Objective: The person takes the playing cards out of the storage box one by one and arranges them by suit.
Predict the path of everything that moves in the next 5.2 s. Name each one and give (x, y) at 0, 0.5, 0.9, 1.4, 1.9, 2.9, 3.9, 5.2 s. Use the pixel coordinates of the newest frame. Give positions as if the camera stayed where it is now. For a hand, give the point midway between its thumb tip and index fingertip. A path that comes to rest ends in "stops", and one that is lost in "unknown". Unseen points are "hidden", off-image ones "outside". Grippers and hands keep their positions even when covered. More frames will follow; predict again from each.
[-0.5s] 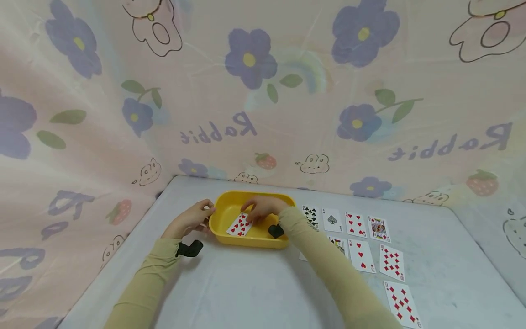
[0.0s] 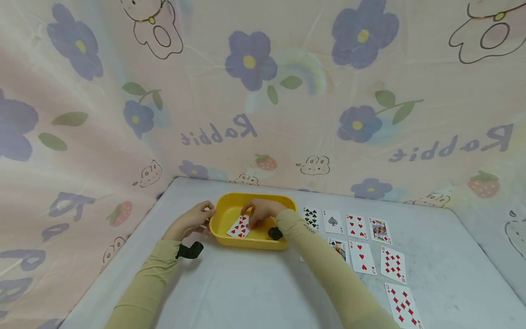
nine of hearts playing card: (239, 228) (242, 228) (255, 231) (257, 230) (262, 226) (342, 231) (375, 299) (371, 298)
right hand: (246, 222) (248, 223) (257, 224) (263, 219) (269, 215) (355, 247) (397, 321) (395, 320)

